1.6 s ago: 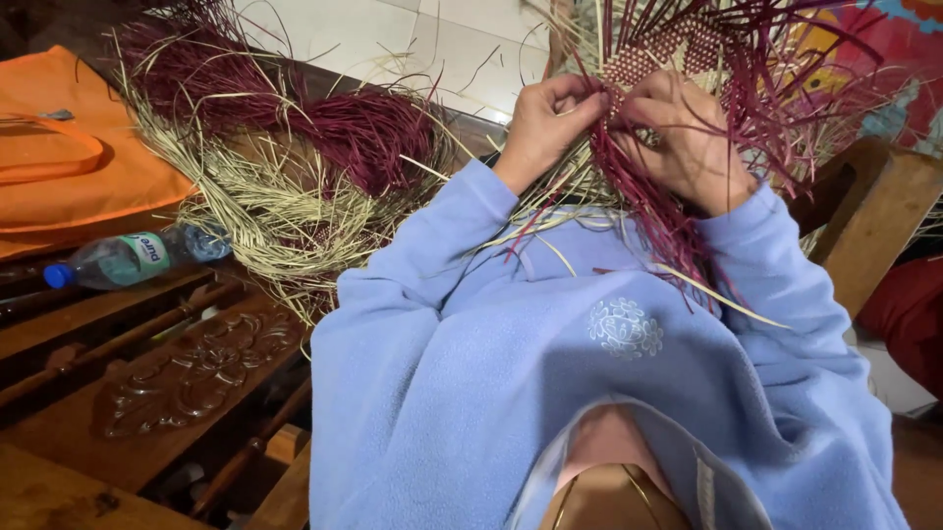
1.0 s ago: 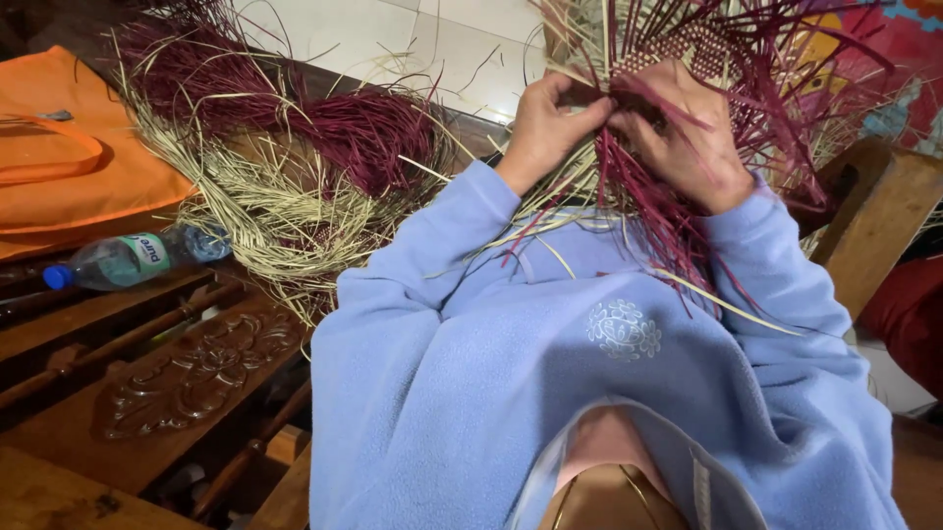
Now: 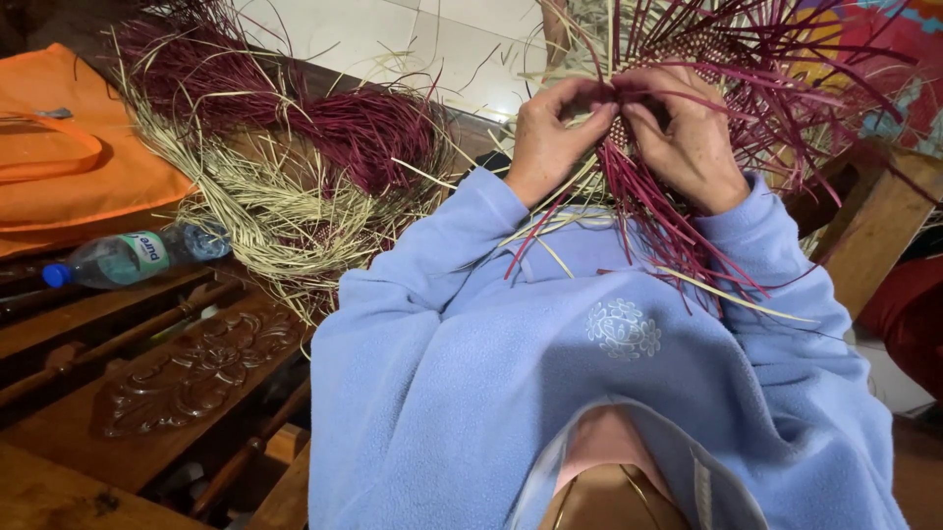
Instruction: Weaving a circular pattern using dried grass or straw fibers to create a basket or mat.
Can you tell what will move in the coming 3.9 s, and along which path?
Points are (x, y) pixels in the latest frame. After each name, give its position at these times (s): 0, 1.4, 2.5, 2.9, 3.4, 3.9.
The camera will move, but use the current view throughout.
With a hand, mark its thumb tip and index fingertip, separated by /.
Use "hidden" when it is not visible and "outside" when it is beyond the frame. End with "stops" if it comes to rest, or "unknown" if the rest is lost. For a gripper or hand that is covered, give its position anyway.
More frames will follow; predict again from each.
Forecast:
round maroon and cream straw weaving: (678, 97) (686, 95) (679, 96) (671, 93) (660, 78) (665, 72)
left hand: (609, 113)/(607, 92) (603, 97)/(590, 113) (581, 99)/(580, 110) (592, 108)/(589, 121) (584, 97)/(585, 108) (595, 100)/(588, 108)
right hand: (630, 110)/(618, 81) (577, 149)/(578, 136) (633, 129)/(618, 94) (604, 104)/(605, 96) (599, 89)/(595, 75) (594, 68)/(600, 62)

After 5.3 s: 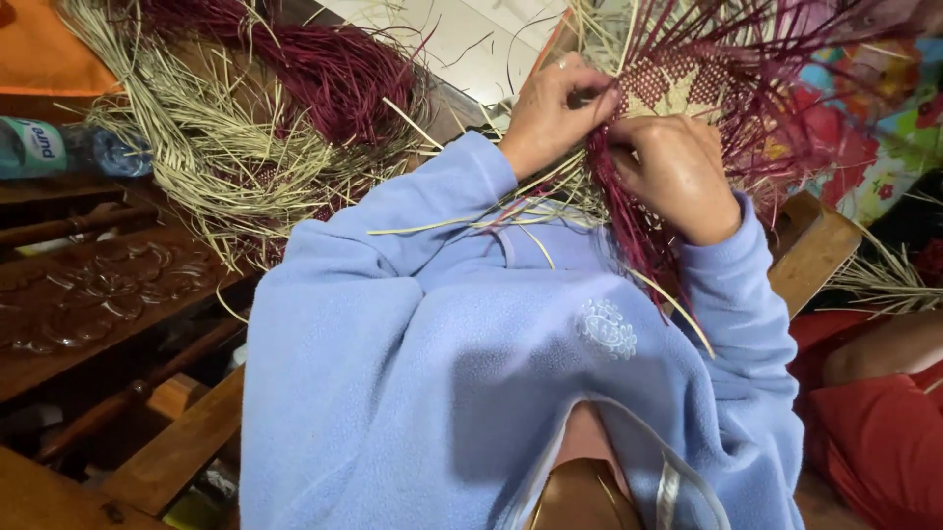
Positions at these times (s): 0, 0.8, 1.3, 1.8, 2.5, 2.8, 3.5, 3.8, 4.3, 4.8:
left hand: (612, 98)/(607, 93) (617, 101)/(618, 86) (615, 99)/(618, 88) (621, 105)/(585, 108) (586, 105)/(594, 112) (599, 105)/(599, 115) (602, 110)/(604, 120) (604, 123)/(599, 124) (603, 108)/(610, 106) (617, 111)/(612, 100)
right hand: (623, 150)/(617, 149) (637, 103)/(629, 76) (628, 116)/(631, 105) (526, 190)/(528, 180) (636, 121)/(637, 100) (619, 138)/(624, 110) (612, 129)/(613, 121) (619, 97)/(627, 87) (623, 120)/(622, 105) (636, 93)/(633, 82)

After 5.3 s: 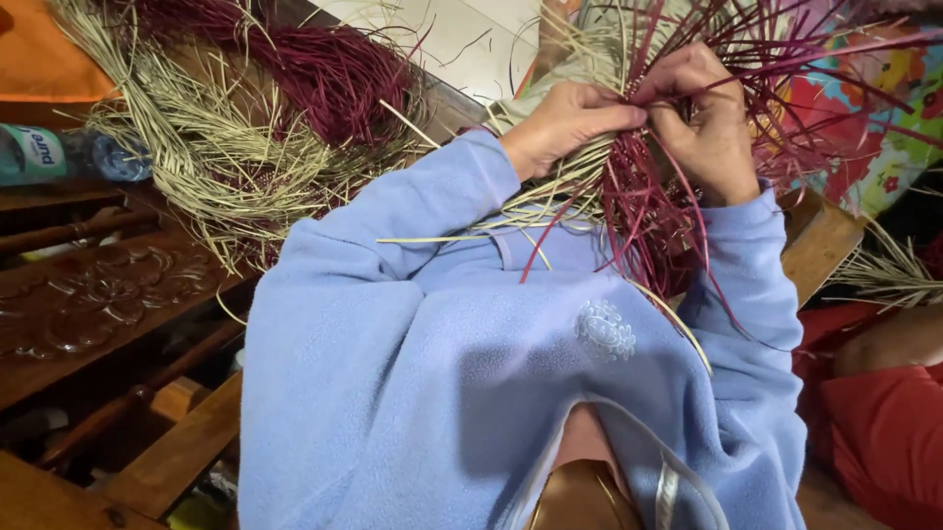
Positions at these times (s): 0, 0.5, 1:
left hand: (635, 123)/(635, 121) (631, 113)/(617, 104) (621, 115)/(624, 101)
right hand: (660, 109)/(644, 98) (654, 99)/(643, 89) (637, 93)/(632, 83)

